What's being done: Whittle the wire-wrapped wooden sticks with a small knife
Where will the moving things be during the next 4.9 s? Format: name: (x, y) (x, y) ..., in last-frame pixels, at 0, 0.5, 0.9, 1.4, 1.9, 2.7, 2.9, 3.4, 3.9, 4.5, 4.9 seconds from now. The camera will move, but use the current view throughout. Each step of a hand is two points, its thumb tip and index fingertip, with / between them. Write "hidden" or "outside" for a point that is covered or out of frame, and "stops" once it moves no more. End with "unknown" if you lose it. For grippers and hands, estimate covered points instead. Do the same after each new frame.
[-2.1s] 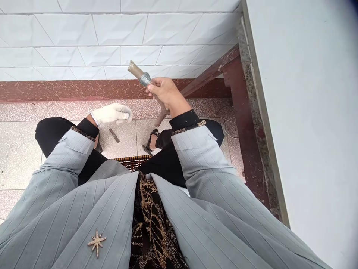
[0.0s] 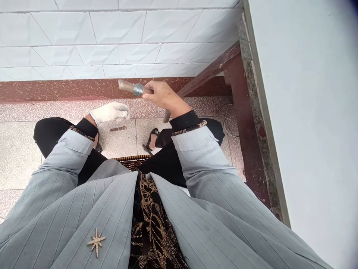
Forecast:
thick bent wooden stick wrapped with wire: (145, 91) (141, 112) (137, 120) (147, 90) (147, 86) (142, 111) (139, 121) (150, 80) (138, 125) (150, 84) (141, 119)
left hand: (130, 116)/(127, 119) (127, 116)/(126, 120) (122, 106)/(123, 108) (130, 112)/(127, 116) (126, 105)/(124, 109) (126, 114)/(126, 116) (124, 110)/(125, 112) (130, 108)/(128, 113) (126, 117)/(126, 118) (133, 116)/(129, 120) (127, 117)/(126, 120)
right hand: (141, 97)/(142, 93) (141, 116)/(142, 115) (138, 127)/(138, 126) (141, 93)/(143, 93) (142, 91)/(143, 94) (140, 116)/(142, 115) (140, 125)/(142, 125) (146, 85)/(147, 88) (140, 128)/(141, 129) (145, 86)/(146, 89) (142, 123)/(144, 124)

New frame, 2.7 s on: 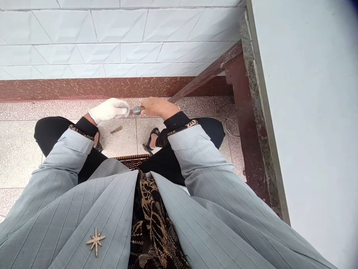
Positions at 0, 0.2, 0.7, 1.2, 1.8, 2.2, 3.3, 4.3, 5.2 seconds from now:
thick bent wooden stick wrapped with wire: (143, 110) (139, 120) (151, 79) (139, 124) (151, 83) (142, 118) (139, 123) (141, 121) (146, 100)
left hand: (127, 113)/(127, 115) (124, 109)/(126, 111) (131, 107)/(128, 112) (127, 116)/(126, 118) (134, 116)/(129, 119) (127, 116)/(126, 119) stops
right hand: (140, 115)/(142, 114) (141, 124)/(142, 125) (147, 84)/(147, 87) (140, 128)/(142, 128) (146, 85)/(147, 88) (143, 122)/(145, 123) (140, 125)/(141, 126) (142, 126)/(144, 125) (143, 105)/(145, 104)

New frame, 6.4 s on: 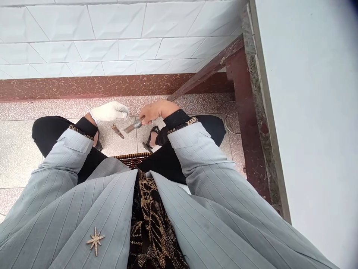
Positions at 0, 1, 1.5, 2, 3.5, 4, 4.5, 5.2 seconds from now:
thick bent wooden stick wrapped with wire: (142, 121) (145, 91) (139, 120) (148, 82) (140, 109) (151, 74) (146, 82) (141, 90)
left hand: (126, 117)/(126, 119) (133, 117)/(129, 121) (123, 105)/(124, 108) (131, 113)/(129, 117) (126, 107)/(125, 111) (125, 110)/(125, 114) (117, 114)/(118, 116) (127, 124)/(126, 127)
right hand: (143, 124)/(145, 125) (142, 96)/(143, 94) (142, 125)/(140, 126) (143, 86)/(140, 85) (141, 113)/(141, 113) (147, 77)/(148, 80) unknown

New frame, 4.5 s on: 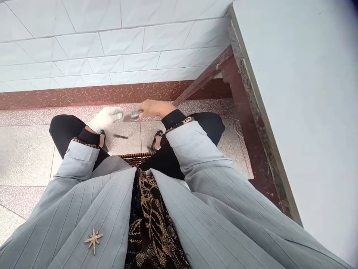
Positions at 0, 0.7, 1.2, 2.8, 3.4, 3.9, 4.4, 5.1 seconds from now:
thick bent wooden stick wrapped with wire: (148, 88) (144, 96) (140, 129) (141, 111) (143, 92) (143, 126) (139, 100) (141, 97)
left hand: (121, 116)/(123, 119) (131, 126)/(130, 128) (125, 117)/(125, 120) (127, 122)/(128, 124) (129, 122)/(129, 125) (125, 121)/(126, 123) (129, 122)/(129, 126) (127, 116)/(128, 121)

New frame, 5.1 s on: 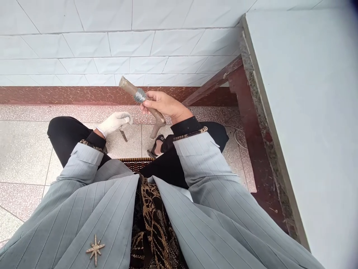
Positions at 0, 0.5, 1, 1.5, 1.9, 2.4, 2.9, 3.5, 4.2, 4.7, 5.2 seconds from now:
thick bent wooden stick wrapped with wire: (146, 102) (143, 123) (149, 92) (143, 118) (144, 102) (146, 110) (145, 106) (146, 109) (152, 93) (143, 131) (145, 119)
left hand: (130, 120)/(131, 124) (126, 122)/(127, 125) (126, 118)/(127, 121) (128, 124)/(128, 127) (125, 117)/(126, 120) (130, 124)/(130, 127) (125, 117)/(125, 119) (129, 123)/(128, 127) (130, 125)/(130, 128) (127, 123)/(128, 125) (132, 126)/(133, 130)
right hand: (138, 106)/(141, 106) (145, 127)/(145, 127) (141, 93)/(144, 97) (144, 122)/(143, 121) (141, 109)/(140, 108) (146, 115)/(146, 113) (141, 113)/(140, 112) (145, 114)/(145, 112) (146, 93)/(145, 97) (146, 133)/(144, 134) unknown

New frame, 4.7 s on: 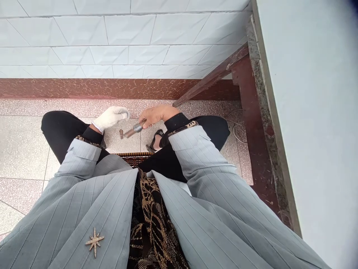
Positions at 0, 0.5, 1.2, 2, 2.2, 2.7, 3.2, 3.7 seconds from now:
thick bent wooden stick wrapped with wire: (142, 125) (144, 112) (148, 89) (148, 90) (150, 84) (146, 120) (147, 92) (140, 100)
small thin wooden stick: (121, 134) (119, 129) (119, 129) (116, 125) (117, 126) (122, 129) (126, 124) (127, 123)
left hand: (126, 117)/(127, 119) (131, 119)/(131, 123) (128, 114)/(128, 118) (128, 114)/(127, 117) (127, 117)/(127, 120) (129, 120)/(129, 123) (121, 117)/(125, 115) (131, 112)/(133, 111)

